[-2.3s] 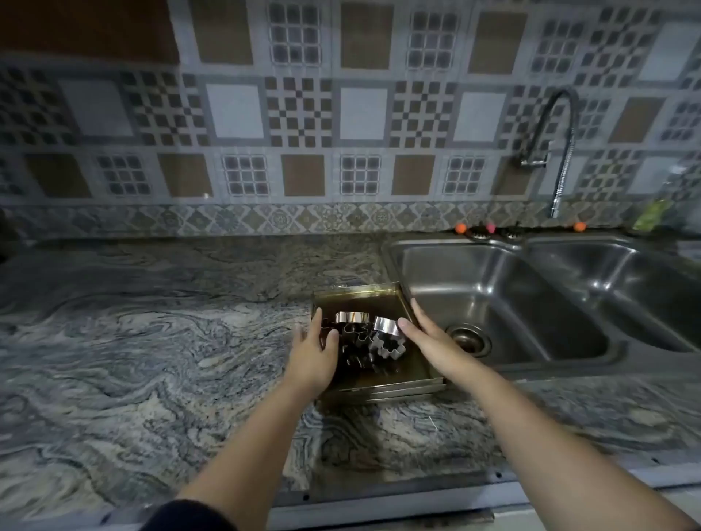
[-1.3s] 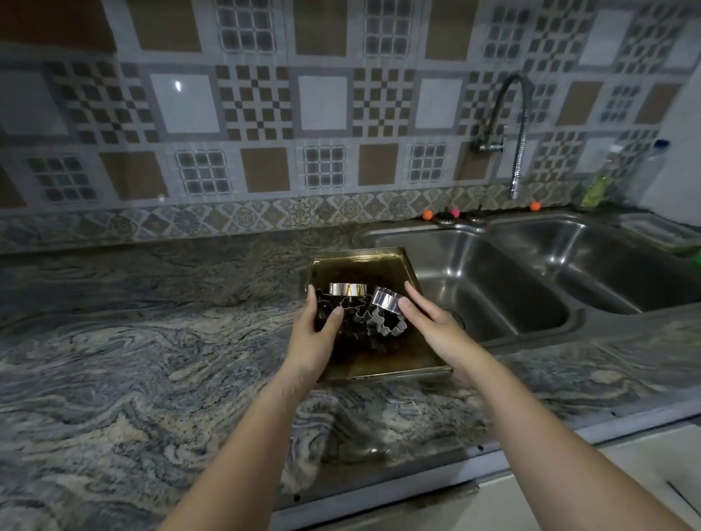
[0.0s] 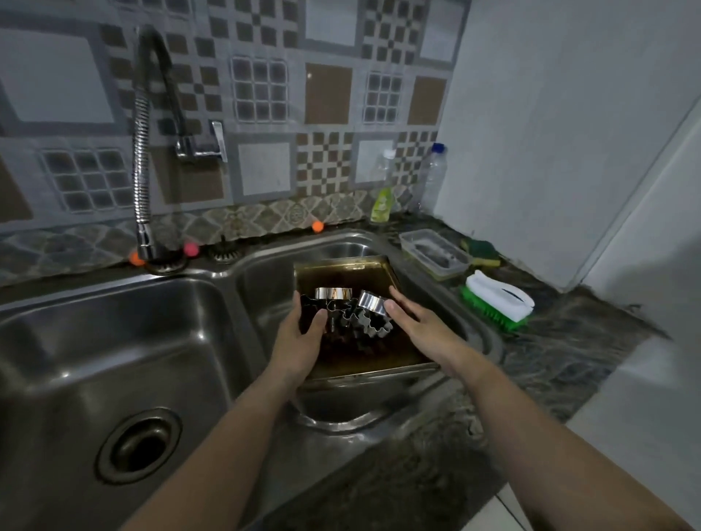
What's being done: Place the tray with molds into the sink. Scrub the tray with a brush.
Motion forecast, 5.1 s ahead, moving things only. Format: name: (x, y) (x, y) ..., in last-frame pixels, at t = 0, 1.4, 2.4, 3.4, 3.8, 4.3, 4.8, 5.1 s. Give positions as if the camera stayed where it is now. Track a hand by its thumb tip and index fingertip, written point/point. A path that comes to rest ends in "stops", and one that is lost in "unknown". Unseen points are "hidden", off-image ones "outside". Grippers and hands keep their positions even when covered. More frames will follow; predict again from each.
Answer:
stained metal baking tray: (356, 320) (371, 338) (366, 344) (366, 344) (365, 341) (365, 336) (377, 308) (388, 293)
bunch of metal cookie molds: (350, 312) (369, 328) (342, 310) (323, 336) (316, 347) stops
left hand: (322, 309)/(297, 287) (368, 360)/(320, 331) (342, 331)/(325, 309) (331, 339)/(311, 328) (350, 351)/(320, 346) (352, 353)/(321, 344) (339, 317)/(330, 297) (343, 300)/(334, 280)
right hand: (386, 298)/(389, 283) (379, 341)/(376, 316) (344, 322)/(333, 308) (343, 319)/(335, 310) (374, 334)/(370, 316) (375, 318)/(371, 300) (401, 290)/(392, 274) (411, 279)/(406, 262)

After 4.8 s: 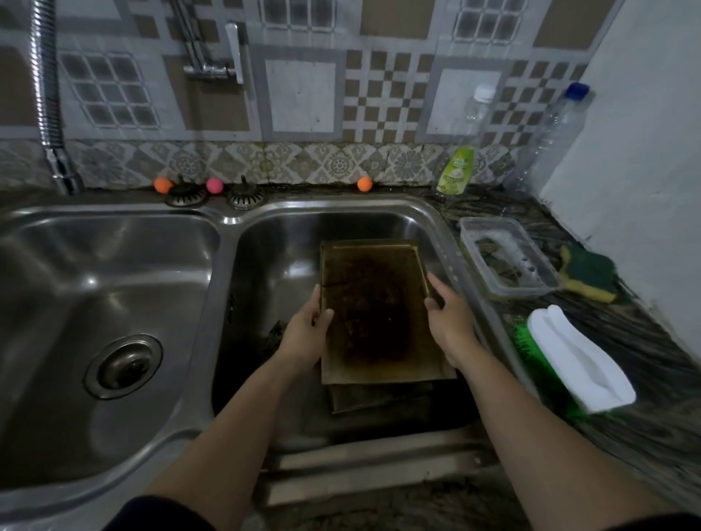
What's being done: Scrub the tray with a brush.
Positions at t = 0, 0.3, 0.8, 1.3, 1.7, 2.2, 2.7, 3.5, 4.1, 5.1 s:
stained metal baking tray: (378, 312) (390, 301) (404, 278) (404, 259) (393, 256) (415, 260) (403, 244) (355, 215) (354, 247) (350, 247)
white scrub brush with green bristles: (574, 359) (574, 359) (557, 351) (528, 241) (503, 234) (381, 180) (371, 188) (392, 240) (410, 261) (431, 139)
left hand: (328, 308)/(329, 279) (331, 291)/(332, 260) (352, 270)/(337, 243) (351, 253)/(336, 222) (341, 255)/(327, 222) (358, 253)/(351, 218) (350, 239)/(352, 198) (309, 224)/(296, 181) (300, 250)/(287, 212) (294, 229)/(272, 195)
right hand: (429, 296)/(428, 270) (439, 288)/(447, 261) (538, 368)/(564, 311) (513, 245)/(543, 205) (492, 240)/(515, 206) (368, 196)/(388, 150) (363, 200)/(379, 151) (380, 259)/(400, 207) (396, 266)/(425, 216) (391, 156)/(434, 103)

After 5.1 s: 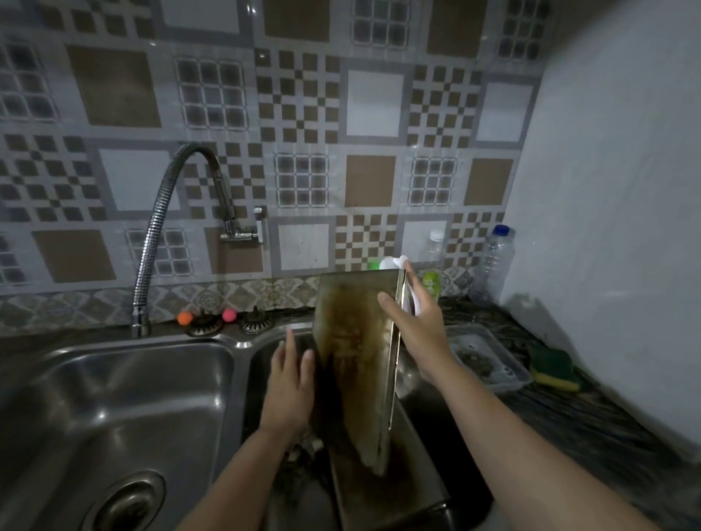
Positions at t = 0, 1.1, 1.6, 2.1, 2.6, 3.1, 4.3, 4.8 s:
stained metal baking tray: (356, 361) (366, 336) (366, 332) (331, 342) (309, 354) (273, 391) (138, 478) (149, 498)
white scrub brush with green bristles: (403, 282) (396, 336) (384, 341) (341, 347) (354, 282) (341, 301) (220, 395) (238, 403)
left hand: (309, 350)/(290, 324) (351, 322)/(318, 289) (339, 317)/(313, 293) (293, 330)/(271, 300) (294, 348)/(283, 305) (242, 382)/(239, 330) (103, 498)/(61, 456) (122, 528)/(82, 482)
right hand: (378, 294)/(402, 258) (386, 354)/(405, 303) (375, 361)/(389, 307) (334, 370)/(346, 309) (323, 281)/(367, 247) (305, 298)/(359, 268) (206, 415)/(232, 359) (228, 415)/(247, 365)

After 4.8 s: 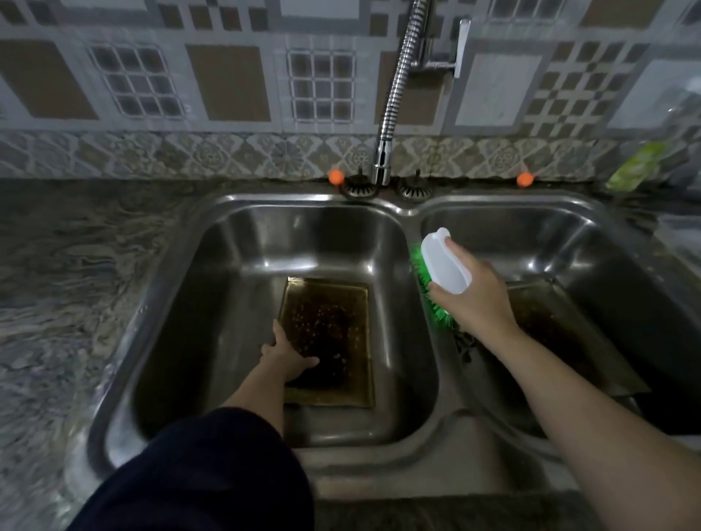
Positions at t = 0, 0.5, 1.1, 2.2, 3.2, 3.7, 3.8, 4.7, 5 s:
stained metal baking tray: (564, 337) (564, 337) (556, 343) (541, 340) (619, 284) (615, 265) (611, 263) (608, 240) (612, 242)
white scrub brush with green bristles: (441, 272) (494, 279) (587, 308) (580, 298) (669, 255) outside outside (606, 224) (605, 184)
left hand: (317, 361)/(270, 320) (390, 278)/(368, 249) (540, 344)/(510, 321) (553, 351)/(501, 328) (575, 268)/(557, 236) (574, 253)/(559, 217) (572, 252)/(555, 216) (567, 225)/(558, 188) (575, 237)/(569, 196)
right hand: (432, 283)/(450, 233) (483, 292)/(503, 240) (582, 326)/(607, 280) (577, 315)/(587, 275) (659, 269)/(696, 224) outside outside (599, 234)/(623, 177) (592, 190)/(627, 137)

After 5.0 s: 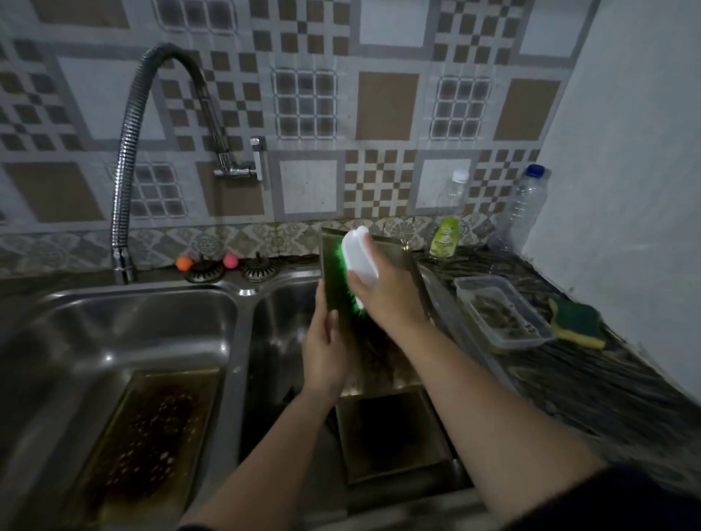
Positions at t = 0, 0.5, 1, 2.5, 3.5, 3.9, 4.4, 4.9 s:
stained metal baking tray: (372, 312) (386, 303) (376, 307) (347, 347) (380, 284) (352, 291) (320, 308) (281, 267)
white scrub brush with green bristles: (357, 264) (400, 248) (421, 269) (416, 255) (365, 282) (370, 257) (353, 226) (354, 179)
left hand: (334, 311)/(327, 276) (339, 296)/(327, 264) (344, 304)/(330, 271) (301, 328)/(282, 293) (334, 276)/(314, 247) (313, 280)/(290, 253) (298, 305)/(281, 265) (256, 272)/(252, 232)
right hand: (346, 270)/(367, 226) (393, 252)/(414, 215) (410, 266)/(433, 230) (387, 268)/(413, 232) (354, 302)/(371, 245) (360, 273)/(375, 225) (319, 229)/(367, 192) (315, 184)/(374, 143)

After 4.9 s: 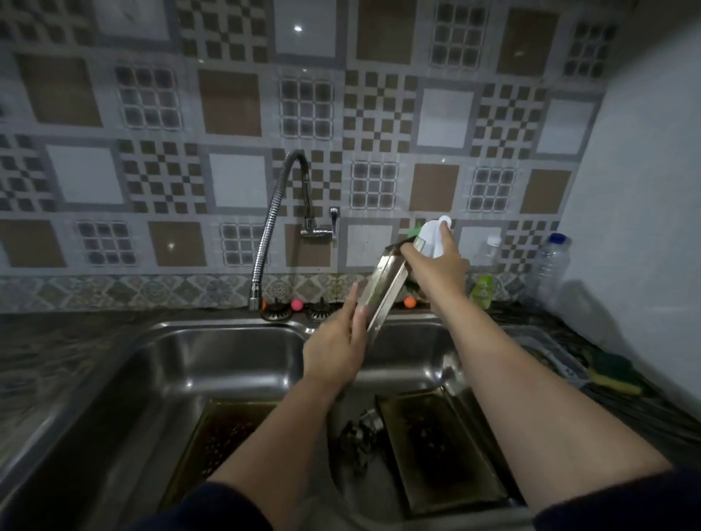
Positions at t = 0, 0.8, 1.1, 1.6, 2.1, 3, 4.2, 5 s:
stained metal baking tray: (378, 301) (235, 416) (237, 453) (237, 470) stops
stained metal baking tray: (438, 449) (438, 449) (438, 449) (438, 449) (438, 449) (434, 449) (433, 444) (452, 373)
white scrub brush with green bristles: (430, 241) (313, 341) (308, 357) (324, 362) (349, 367) (443, 409) (444, 392) (489, 331)
left hand: (360, 304)/(354, 276) (203, 405)/(183, 376) (216, 453)/(189, 415) (220, 471)/(192, 438) (266, 404)/(262, 382) (417, 458)/(385, 426) (417, 445)/(393, 415) (413, 360)/(397, 339)
right hand: (406, 243)/(443, 217) (299, 356)/(321, 307) (300, 376)/(315, 327) (316, 382)/(330, 334) (343, 387)/(355, 337) (442, 429)/(451, 387) (441, 411)/(453, 369) (483, 343)/(497, 305)

